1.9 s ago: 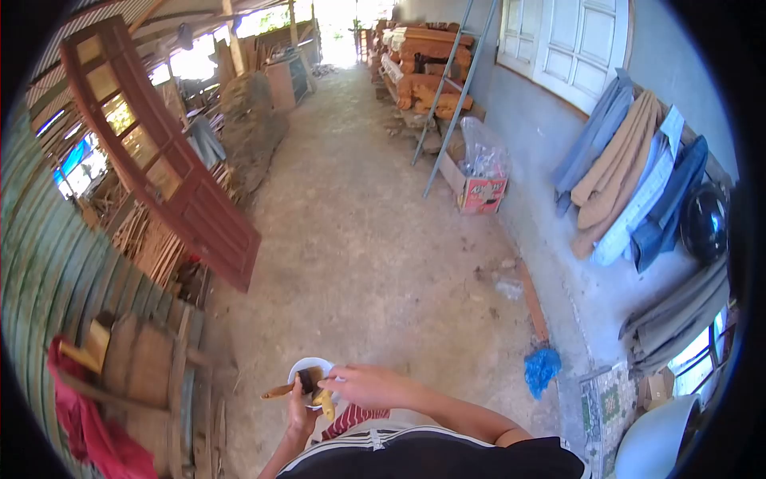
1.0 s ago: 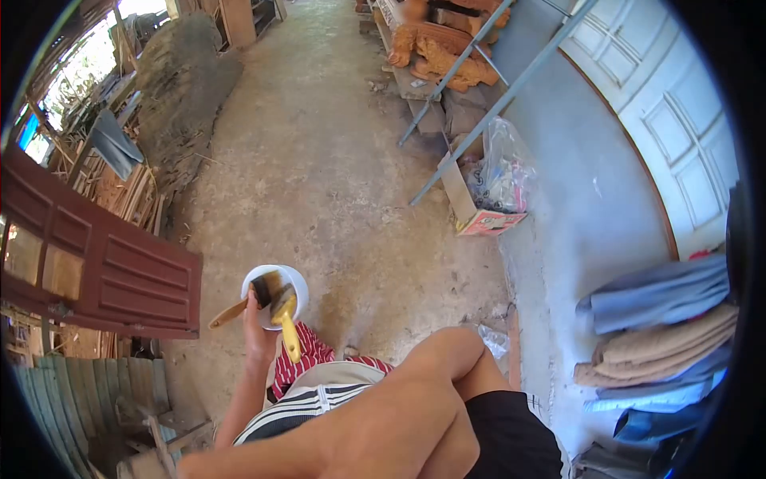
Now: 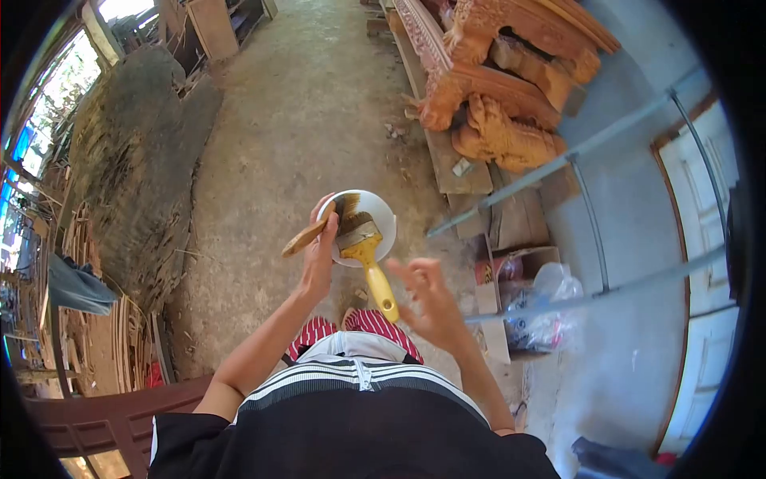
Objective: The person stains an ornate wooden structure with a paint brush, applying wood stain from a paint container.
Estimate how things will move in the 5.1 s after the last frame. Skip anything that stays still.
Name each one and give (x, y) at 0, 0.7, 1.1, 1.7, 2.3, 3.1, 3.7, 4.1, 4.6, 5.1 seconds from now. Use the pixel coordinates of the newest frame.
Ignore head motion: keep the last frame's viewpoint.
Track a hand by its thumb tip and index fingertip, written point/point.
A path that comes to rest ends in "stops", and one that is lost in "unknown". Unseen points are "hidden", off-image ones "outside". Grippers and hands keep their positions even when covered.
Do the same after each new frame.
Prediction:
white plastic paint container: (357, 228) (431, 82) (441, 120) (452, 82) (436, 83) (455, 74) (455, 83) (451, 75) stops
wooden-handled paint brush: (320, 228) (411, 75) (439, 59) (542, 4) outside (575, 3) (558, 7) (575, 21) (592, 37) (610, 36)
yellow-handled scraper: (370, 263) (426, 90) (425, 120) (444, 93) (433, 96) (451, 84) (444, 90) (445, 82) (442, 83) (439, 85)
left hand: (332, 215)/(334, 203) (426, 78)/(424, 73) (433, 108)/(438, 106) (451, 82)/(449, 87) (438, 85)/(436, 93) (455, 81)/(452, 79) (451, 88)/(453, 91) (452, 80)/(456, 84) (452, 74)/(453, 75) (451, 76)/(452, 73)
right hand: (398, 301)/(393, 273) (433, 86)/(426, 79) (437, 60)/(436, 58) (560, 16)/(557, 13) (540, 5)/outside (573, 10)/(575, 7) (570, 19)/(572, 17) (582, 32)/(582, 30) (600, 46)/(601, 46) (614, 43)/(614, 42)

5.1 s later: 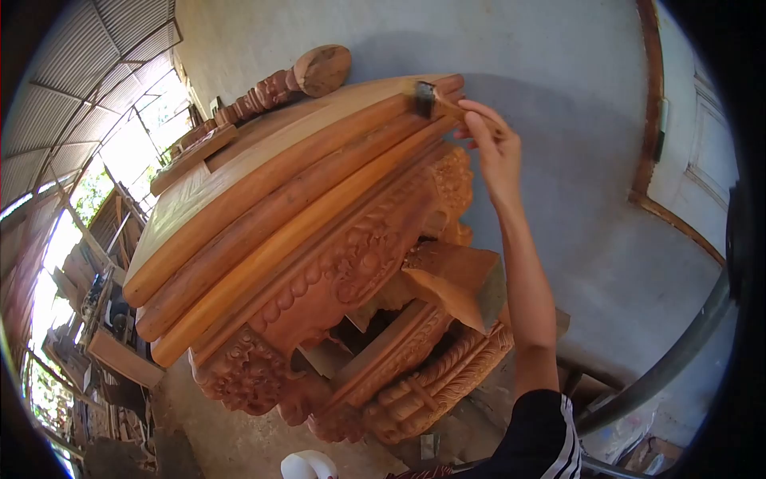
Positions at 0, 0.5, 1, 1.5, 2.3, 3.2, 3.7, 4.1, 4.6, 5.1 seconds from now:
white plastic paint container: (309, 467) (310, 472) (298, 477) outside outside outside outside outside outside outside
wooden-handled paint brush: (445, 107) (368, 144) (139, 406) (181, 440) (287, 369) (250, 432) (243, 433) (262, 450) (305, 436) (315, 420)
left hand: (316, 466)/(314, 456) outside/(326, 477) outside outside outside outside outside outside outside outside
right hand: (471, 117)/(463, 107) (392, 165)/(388, 141) (185, 419)/(161, 402) (222, 465)/(206, 446) (322, 399)/(322, 378) (281, 466)/(261, 456) (278, 460)/(254, 448) (285, 470)/(277, 454) (315, 451)/(315, 435) (332, 439)/(323, 426)

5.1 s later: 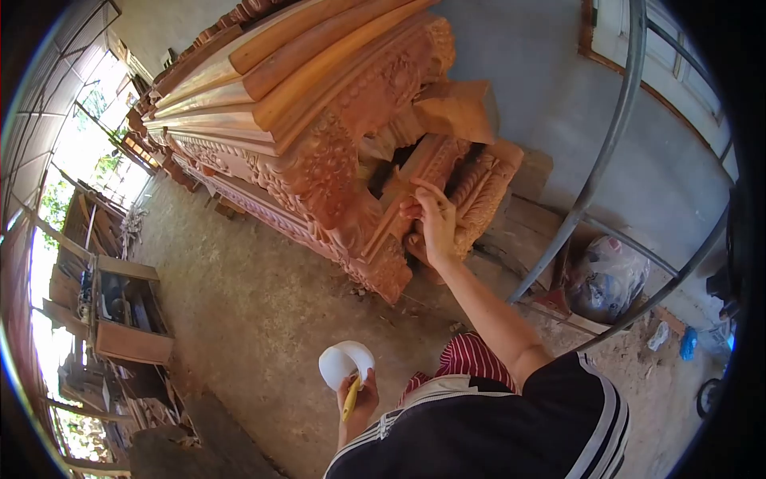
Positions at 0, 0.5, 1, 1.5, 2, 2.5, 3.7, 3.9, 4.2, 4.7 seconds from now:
white plastic paint container: (346, 364) (361, 341) (377, 314) (383, 295) (382, 292) (373, 291) (385, 302) (389, 300) (394, 297) (397, 288)
wooden-handled paint brush: (403, 181) (375, 129) (372, 73) (418, 31) (436, 26) (433, 77) (414, 87) (410, 102) (451, 77) (454, 64)
yellow-handled scraper: (352, 395) (371, 375) (387, 346) (392, 325) (392, 320) (380, 321) (393, 329) (396, 328) (401, 325) (403, 317)
left hand: (349, 379)/(357, 374) (361, 354)/(373, 345) (379, 325)/(388, 319) (385, 305)/(393, 299) (382, 301)/(394, 298) (377, 303)/(386, 298) (390, 313)/(399, 307) (392, 309)/(402, 304) (399, 305)/(406, 300) (399, 298)/(406, 294)
right hand: (424, 195)/(411, 188) (409, 153)/(398, 135) (403, 71)/(396, 56) (437, 42)/(433, 33) (455, 29)/(451, 28) (453, 88)/(446, 84) (437, 102)/(426, 91) (434, 123)/(425, 114) (460, 90)/(454, 85) (468, 70)/(461, 69)

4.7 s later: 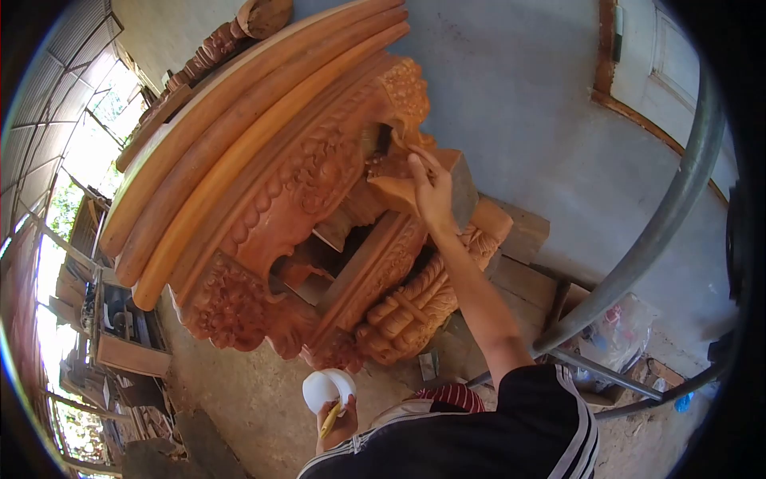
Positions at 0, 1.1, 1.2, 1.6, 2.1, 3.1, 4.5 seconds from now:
white plastic paint container: (329, 392) (331, 386) (333, 386) (332, 390) (329, 384) (328, 391) (300, 424)
wooden-handled paint brush: (397, 146) (403, 82) (400, 94) (432, 48) (433, 102) (342, 173) (291, 346)
yellow-handled scraper: (330, 419) (336, 411) (338, 410) (339, 414) (336, 409) (335, 417) (309, 444)
left hand: (328, 403)/(339, 396) (334, 396)/(346, 390) (334, 396)/(347, 391) (331, 399)/(343, 394) (330, 394)/(340, 388) (330, 400)/(339, 399) (304, 433)/(315, 429)
right hand: (414, 157)/(410, 148) (412, 89)/(416, 81) (414, 92)/(413, 90) (439, 48)/(440, 49) (451, 88)/(443, 95) (368, 164)/(363, 165) (317, 347)/(314, 340)

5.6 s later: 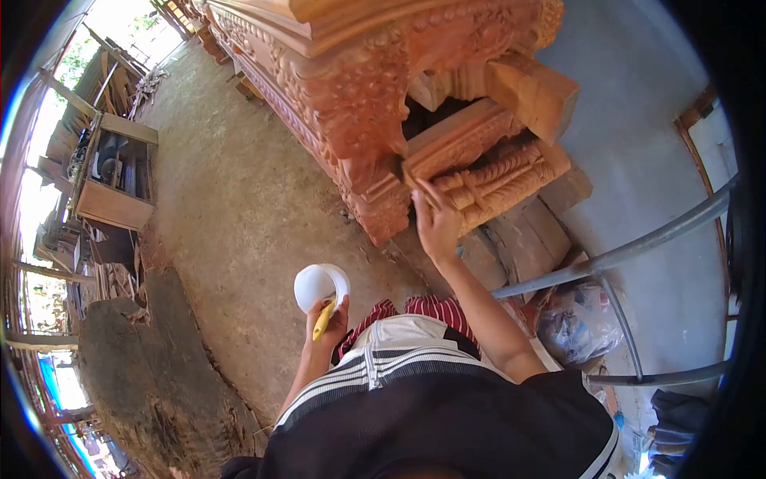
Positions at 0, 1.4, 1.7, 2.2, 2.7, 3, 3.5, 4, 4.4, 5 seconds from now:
white plastic paint container: (321, 289) (334, 282) (323, 286) (327, 282) (342, 276) (356, 269) (361, 266) (355, 276) (347, 274) (345, 274)
wooden-handled paint brush: (409, 178) (375, 215) (430, 193) (455, 168) (489, 146) (432, 177) (447, 162) (400, 202) (491, 194) (474, 213)
yellow-handled scraper: (324, 316) (333, 312) (325, 316) (329, 312) (343, 305) (355, 301) (365, 296) (357, 306) (347, 305) (345, 303)
left hand: (324, 301)/(333, 296) (337, 294)/(347, 293) (327, 297)/(338, 294) (329, 294)/(340, 290) (344, 287)/(354, 284) (359, 281)/(368, 278) (366, 277)/(374, 275) (358, 287)/(366, 286) (349, 286)/(358, 284) (347, 286)/(356, 286)
right hand: (409, 200)/(412, 187) (394, 232)/(393, 222) (429, 209)/(426, 203) (449, 181)/(448, 172) (486, 165)/(487, 152) (458, 186)/(452, 178) (468, 177)/(462, 164) (422, 222)/(415, 210) (490, 204)/(492, 199) (479, 227)/(481, 220)

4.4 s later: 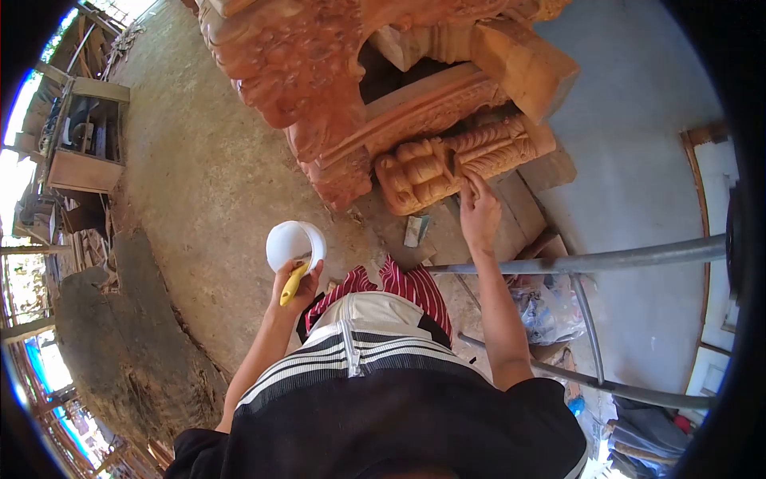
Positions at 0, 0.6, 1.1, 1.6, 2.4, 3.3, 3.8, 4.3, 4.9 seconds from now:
white plastic paint container: (296, 247) (294, 247) (302, 241) (305, 242) (320, 227) (286, 241) (256, 266) (219, 290) (203, 269)
wooden-handled paint brush: (460, 171) (438, 190) (409, 169) (460, 147) (498, 148) (407, 177) (296, 186) (268, 193) (214, 159)
yellow-handled scraper: (294, 280) (293, 277) (299, 275) (304, 276) (319, 264) (290, 275) (265, 296) (228, 313) (210, 293)
left hand: (297, 260)/(308, 258) (295, 260)/(306, 260) (303, 254)/(315, 250) (308, 254)/(318, 250) (321, 238)/(331, 238) (291, 254)/(302, 252) (261, 277)/(271, 274) (223, 299)/(230, 297) (206, 278)/(215, 273)
right hand: (456, 183)/(460, 177) (442, 206)/(446, 197) (416, 176)/(415, 173) (471, 149)/(470, 144) (504, 158)/(506, 155) (414, 185)/(416, 178) (300, 213)/(296, 198) (287, 222)/(277, 205) (223, 182)/(215, 167)

